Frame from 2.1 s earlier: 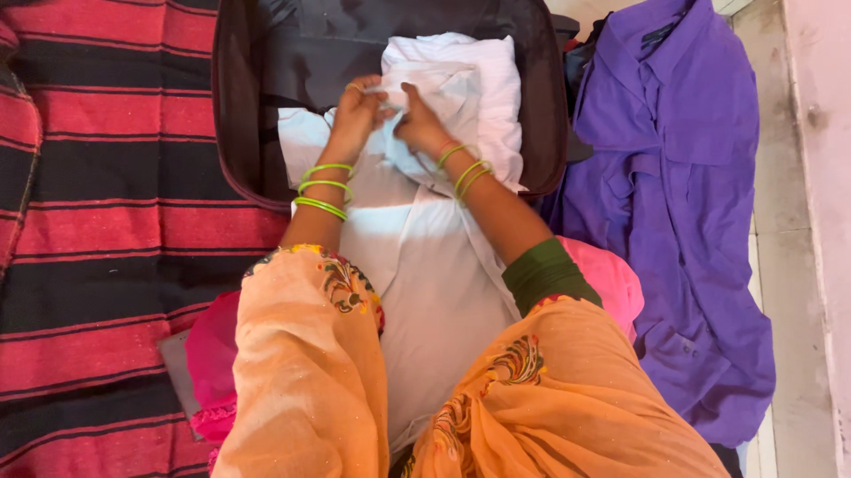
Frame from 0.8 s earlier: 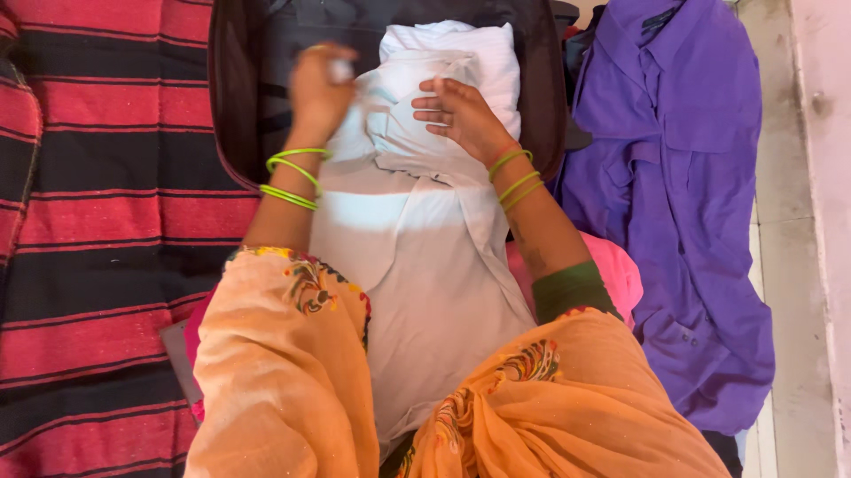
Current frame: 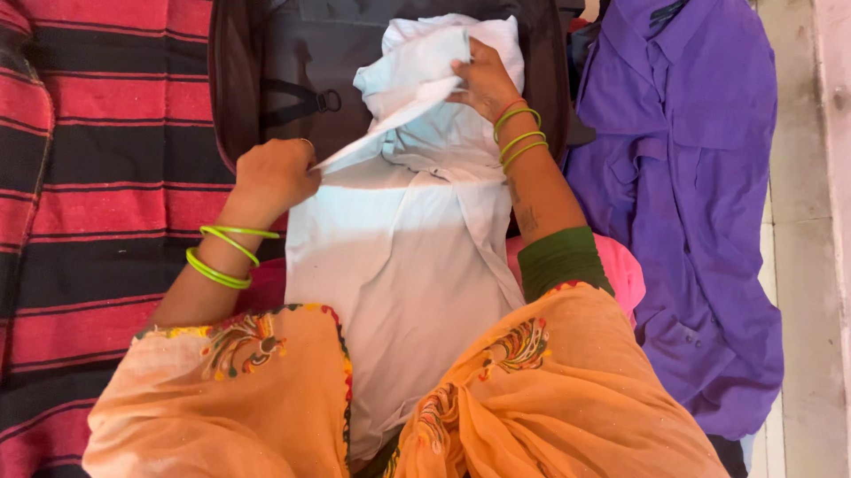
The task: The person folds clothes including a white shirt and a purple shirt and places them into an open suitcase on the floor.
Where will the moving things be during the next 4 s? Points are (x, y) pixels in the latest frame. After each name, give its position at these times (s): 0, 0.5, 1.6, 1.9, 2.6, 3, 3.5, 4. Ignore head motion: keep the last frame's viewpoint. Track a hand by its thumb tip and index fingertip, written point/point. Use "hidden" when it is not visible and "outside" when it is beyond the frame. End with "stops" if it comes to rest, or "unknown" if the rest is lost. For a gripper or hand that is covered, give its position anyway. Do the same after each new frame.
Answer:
white printed T-shirt: (406, 228) (425, 218) (407, 240) (420, 245) (447, 245) (474, 275) (479, 283) (485, 307)
left hand: (311, 174)/(307, 169) (356, 190)/(356, 181) (328, 291)/(315, 280) (353, 347)/(347, 339) (409, 413)/(414, 398) (479, 250)/(473, 247) (517, 236)/(513, 241) (513, 240)/(521, 247)
right hand: (453, 65)/(446, 45) (469, 89)/(464, 72) (406, 108)/(390, 101) (410, 112)/(394, 106) (467, 133)/(453, 121) (530, 276)/(536, 268) (535, 307)/(543, 283) (578, 413)/(590, 393)

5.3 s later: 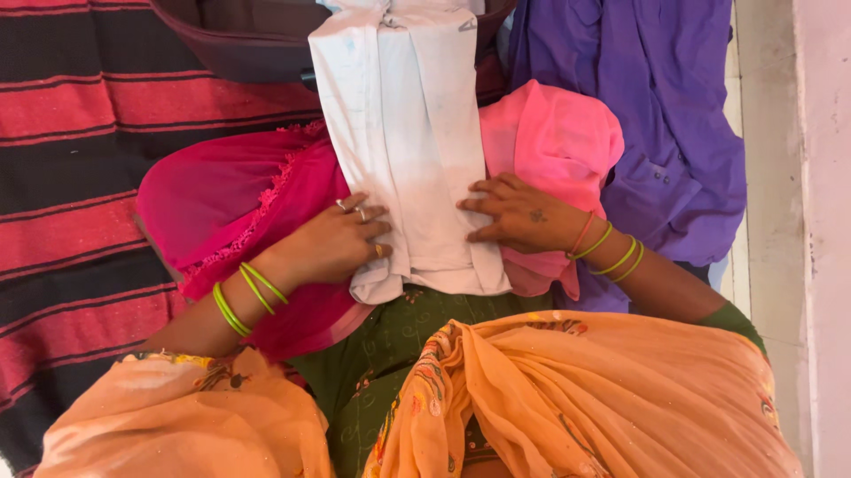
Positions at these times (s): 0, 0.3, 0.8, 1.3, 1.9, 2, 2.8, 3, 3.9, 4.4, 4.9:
white printed T-shirt: (410, 133) (411, 126) (407, 115) (408, 65) (401, 52) (400, 52) (399, 50) (405, 59) (409, 45) (415, 36) (419, 26)
left hand: (365, 263)/(387, 252) (357, 274)/(385, 261) (372, 281)/(386, 265) (343, 95)/(364, 112) (326, 91)/(315, 88) (318, 84)/(310, 86) (303, 71)/(310, 91) (301, 69)/(293, 86) (334, 113)/(309, 62) (312, 101)/(293, 81) (338, 106)/(320, 70)
right hand: (502, 240)/(467, 242) (495, 254)/(466, 250) (472, 242)/(459, 244) (484, 79)/(457, 98) (490, 70)/(478, 62) (485, 75)/(475, 69) (495, 87)/(488, 72) (510, 72)/(503, 65) (515, 98)/(516, 55) (548, 80)/(556, 36) (562, 77)/(561, 30)

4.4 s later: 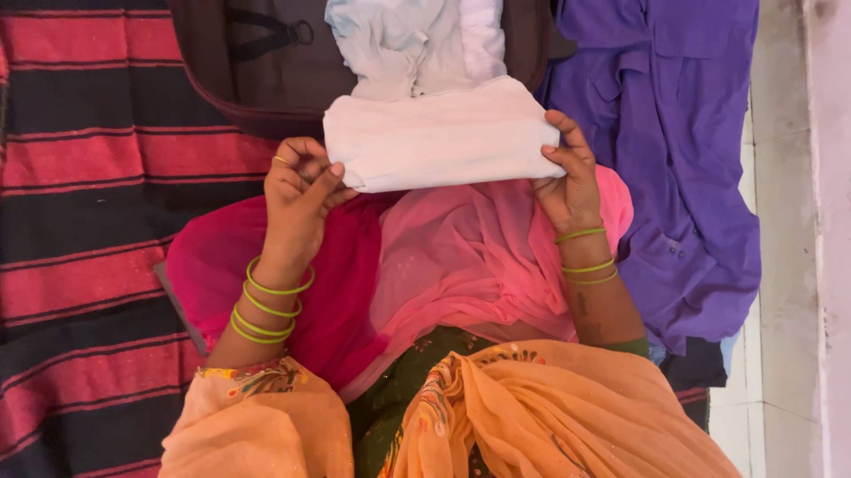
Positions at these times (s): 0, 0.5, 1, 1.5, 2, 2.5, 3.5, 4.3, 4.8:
white printed T-shirt: (428, 113) (432, 107) (433, 106) (432, 114) (429, 115) (431, 124) (433, 99) (432, 141) (442, 96)
left hand: (336, 166)/(320, 149) (358, 171)/(345, 141) (335, 173)/(321, 161) (342, 172)/(331, 169) (326, 175)/(319, 172) (349, 216)/(345, 186) (347, 151)/(336, 133) (366, 228)/(363, 211) (332, 79)/(356, 78)
right hand: (545, 149)/(551, 113) (556, 150)/(555, 111) (550, 163)/(555, 117) (543, 179)/(540, 142) (543, 185)/(539, 149) (537, 211)/(539, 148) (555, 136)/(554, 120) (543, 185)/(536, 181) (557, 94)/(540, 82)

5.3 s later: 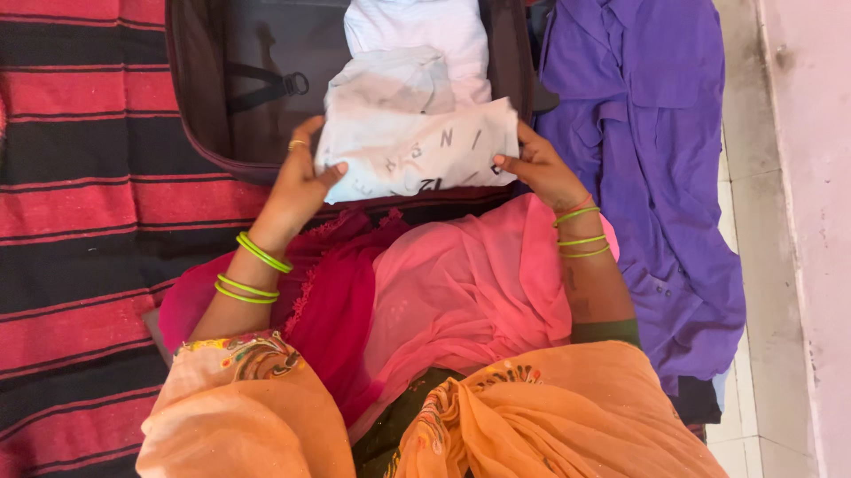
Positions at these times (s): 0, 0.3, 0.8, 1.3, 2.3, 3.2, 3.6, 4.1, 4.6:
white printed T-shirt: (415, 135) (408, 133) (410, 130) (415, 132) (421, 143) (408, 105) (392, 95) (391, 93) (384, 91)
left hand: (348, 163)/(326, 110) (330, 153)/(298, 119) (344, 168)/(325, 123) (346, 165)/(345, 152) (362, 207)/(351, 190) (329, 119)/(325, 108) (319, 75)/(308, 70) (344, 67)/(326, 45) (316, 96)/(318, 68)
right hand: (496, 157)/(491, 117) (488, 167)/(493, 106) (506, 147)/(516, 105) (514, 150)/(521, 126) (535, 173)/(533, 160) (512, 97)/(516, 81) (449, 63)/(448, 54) (427, 61)/(431, 29) (435, 54)/(430, 26)

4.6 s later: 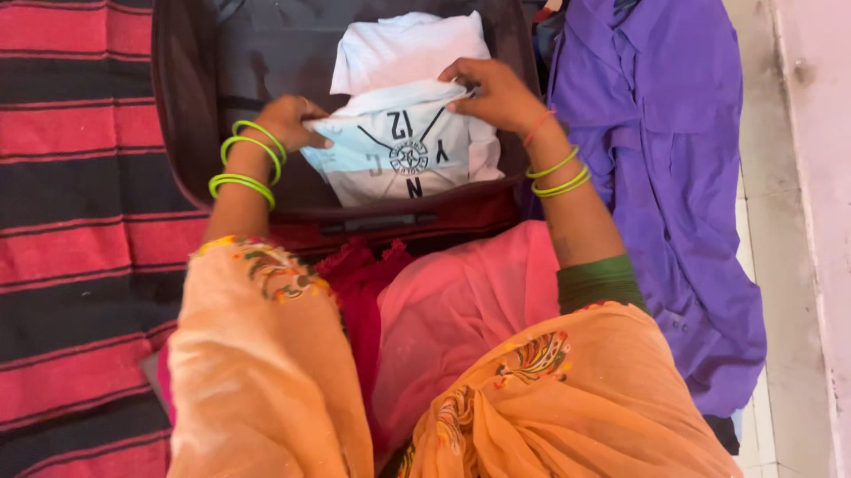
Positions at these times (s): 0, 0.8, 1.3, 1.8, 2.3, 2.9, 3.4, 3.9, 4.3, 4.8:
white printed T-shirt: (396, 143) (405, 222) (405, 217) (407, 213) (408, 214) (398, 216) (402, 212) (397, 216) (351, 94) (289, 37)
left hand: (327, 148)/(328, 119) (345, 292)/(357, 274) (336, 222)/(316, 214) (329, 195)/(327, 188) (325, 199)/(331, 187) (310, 227)/(287, 234) (362, 244)/(336, 219) (329, 210)/(320, 195) (277, 103)/(247, 76) (219, 28)/outside
right hand: (449, 110)/(443, 84) (480, 252)/(463, 239) (489, 218)/(488, 201) (464, 158)/(475, 165) (482, 178)/(473, 154) (507, 158)/(509, 148) (461, 221)/(472, 196) (461, 193)/(463, 167) (410, 66)/(415, 26) (338, 24)/outside

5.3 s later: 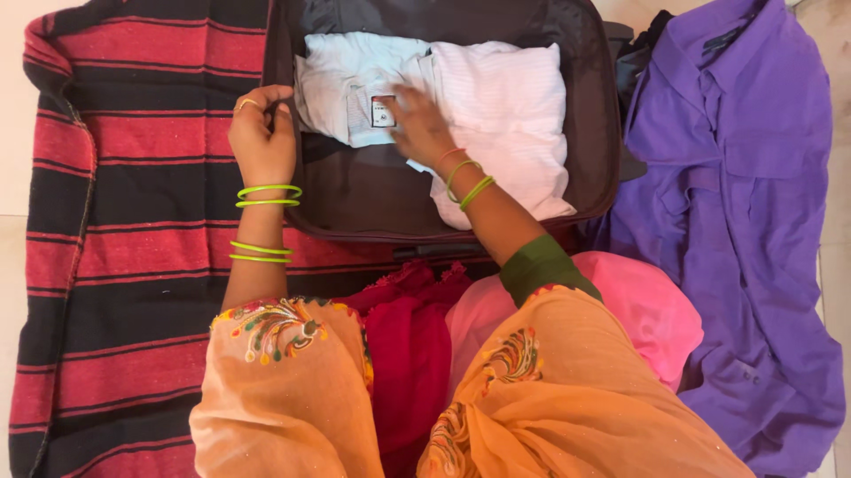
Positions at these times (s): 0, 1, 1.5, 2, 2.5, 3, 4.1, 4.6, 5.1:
white printed T-shirt: (362, 88) (431, 132) stops
purple collared shirt: (734, 232) (734, 232) (740, 258) (745, 259) (775, 307) (756, 346) (358, 456) (454, 322) (502, 310)
left hand: (281, 109)/(284, 95) (352, 148)/(354, 136) (391, 191)/(408, 167) (396, 199)/(413, 178) (424, 209)/(439, 192) (604, 325)/(615, 297) (168, 357)/(175, 331) (189, 250)/(164, 239) (392, 256)/(358, 197)
right hand: (392, 134)/(385, 105) (465, 196)/(454, 175) (728, 190)/(731, 184) (740, 189)/(754, 189) (660, 295)/(662, 289) (570, 408)/(574, 398) (464, 466)/(422, 442) (748, 168)/(752, 147) (594, 282)/(619, 240)

